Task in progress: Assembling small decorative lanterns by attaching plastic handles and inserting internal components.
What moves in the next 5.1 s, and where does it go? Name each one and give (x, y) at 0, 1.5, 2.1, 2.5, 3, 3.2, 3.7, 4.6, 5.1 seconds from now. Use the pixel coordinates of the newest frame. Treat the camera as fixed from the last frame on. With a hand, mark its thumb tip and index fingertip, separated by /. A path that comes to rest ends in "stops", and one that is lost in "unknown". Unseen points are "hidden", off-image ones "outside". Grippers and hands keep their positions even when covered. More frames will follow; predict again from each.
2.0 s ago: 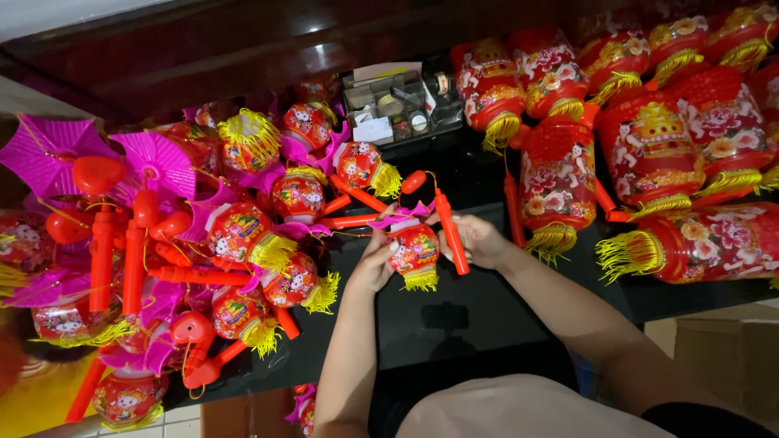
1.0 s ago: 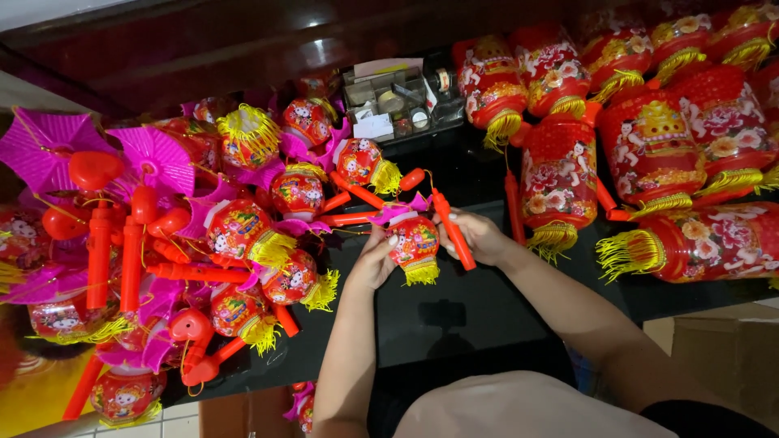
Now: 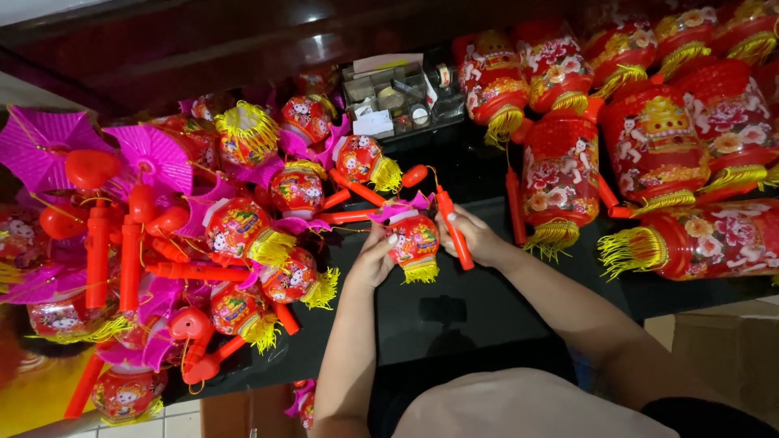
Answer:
right hand: (449, 215)/(437, 217) (446, 212)/(439, 220) (451, 209)/(432, 210) (453, 206)/(430, 209) (470, 193)/(430, 207) (470, 193)/(431, 208) (453, 204)/(432, 207) (443, 228)/(430, 209) (441, 233)/(429, 208)

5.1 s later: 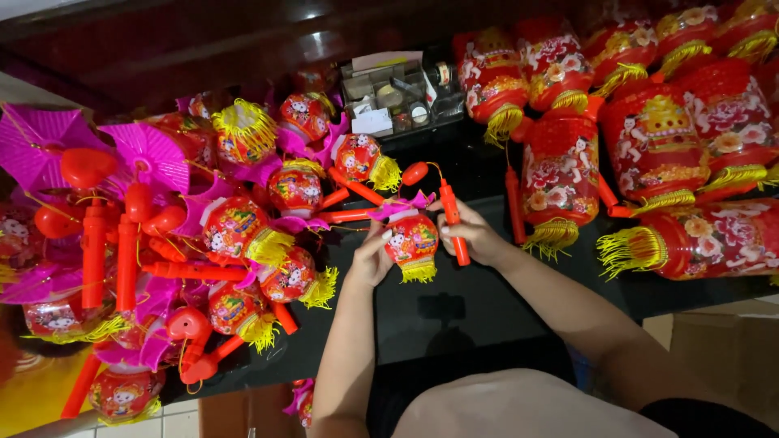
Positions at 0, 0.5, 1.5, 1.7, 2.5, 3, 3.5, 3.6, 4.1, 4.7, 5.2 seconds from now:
left hand: (391, 235)/(388, 200) (395, 244)/(390, 198) (391, 239)/(390, 204) (392, 233)/(389, 196) (396, 235)/(408, 213) (400, 240)/(410, 213) (402, 242)/(407, 215) (402, 242)/(409, 216) stops
right hand: (442, 232)/(429, 207) (442, 231)/(430, 207) (451, 203)/(433, 198) (451, 204)/(436, 204) (444, 210)/(433, 190) (440, 216)/(431, 195) (439, 211)/(430, 196) (441, 210)/(432, 197) (444, 215)/(435, 199) (445, 217)/(432, 194) (443, 228)/(430, 195)

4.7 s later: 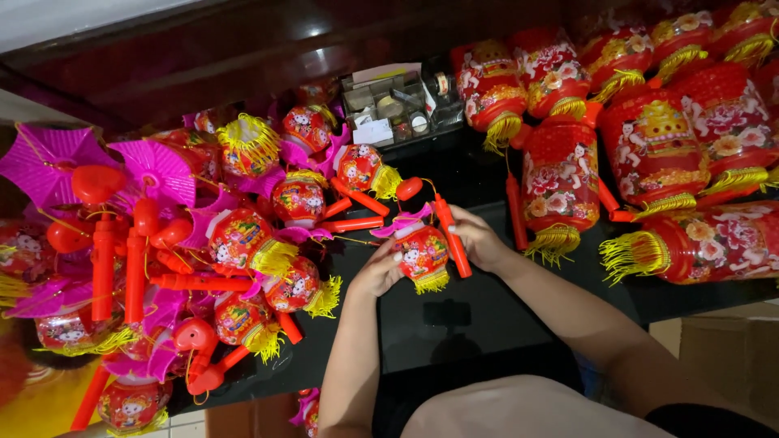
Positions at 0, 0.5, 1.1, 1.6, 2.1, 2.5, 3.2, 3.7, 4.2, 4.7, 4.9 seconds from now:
right hand: (445, 226)/(432, 203) (444, 237)/(431, 204) (451, 223)/(438, 207) (453, 222)/(440, 207) (452, 222)/(439, 212) (452, 223)/(438, 213) (460, 209)/(431, 209) (450, 219)/(435, 208) (448, 229)/(431, 211) stops

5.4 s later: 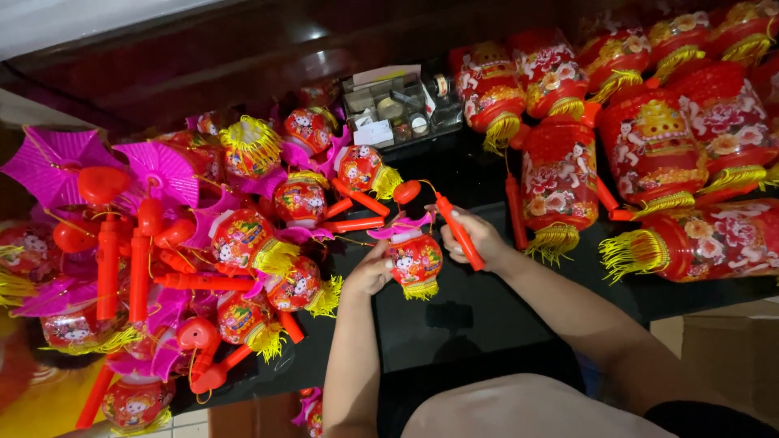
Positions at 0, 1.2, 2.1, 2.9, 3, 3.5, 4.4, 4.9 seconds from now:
right hand: (454, 213)/(431, 208) (445, 221)/(438, 235) (445, 220)/(434, 217) (448, 218)/(437, 220) (446, 218)/(439, 224) (450, 216)/(436, 221) (446, 218)/(433, 215) (447, 222)/(437, 212)

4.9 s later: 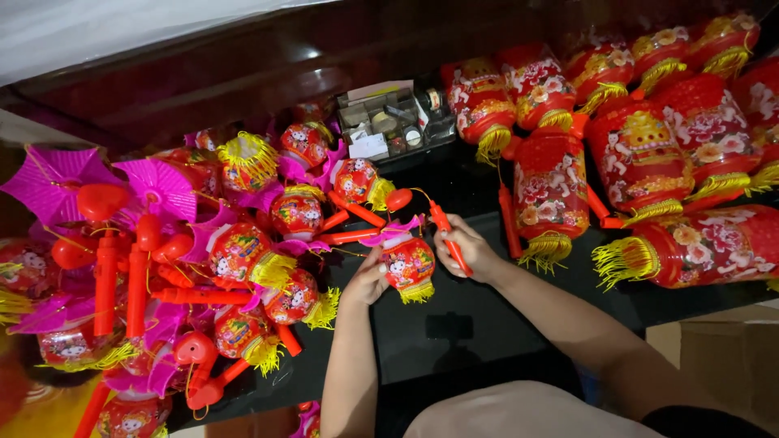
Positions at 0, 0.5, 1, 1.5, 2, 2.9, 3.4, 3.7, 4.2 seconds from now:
red plastic lantern handle with string: (450, 240) (448, 248) (443, 244) (443, 245) (443, 249) (442, 254) (446, 247) stops

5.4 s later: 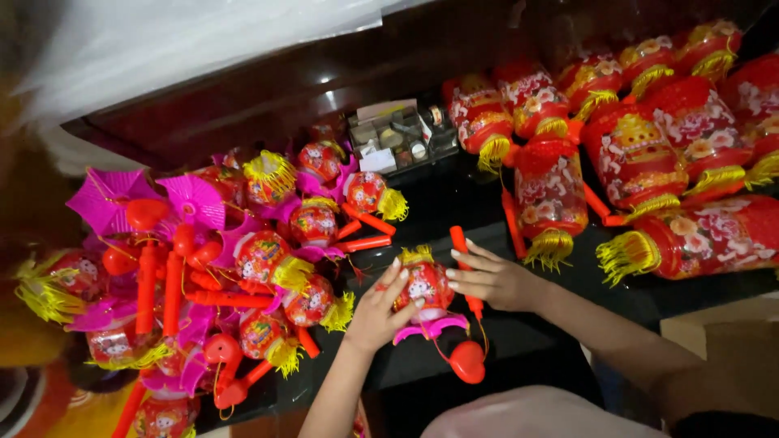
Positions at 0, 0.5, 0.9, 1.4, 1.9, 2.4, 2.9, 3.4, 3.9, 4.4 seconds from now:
small round red lantern with pink top and yellow tassel: (425, 290) (429, 282) (398, 278) (373, 283) (355, 251) stops
red plastic lantern handle with string: (467, 271) (472, 258) (467, 256) (456, 260) (454, 237) (444, 237) (443, 235) (449, 234) stops
left hand: (422, 309)/(428, 303) (424, 296)/(416, 276) (402, 272)/(389, 265) (384, 285)/(345, 292) (449, 235)/(433, 229) (429, 229)/(433, 218) stops
right hand: (473, 290)/(449, 288) (469, 243)/(452, 232) (460, 237)/(451, 250) (445, 244)/(443, 261) (456, 248)/(452, 231) (456, 245)/(450, 239) (456, 239)/(456, 247) (450, 244)/(454, 228) (459, 233)/(463, 242) (460, 236)/(462, 225)

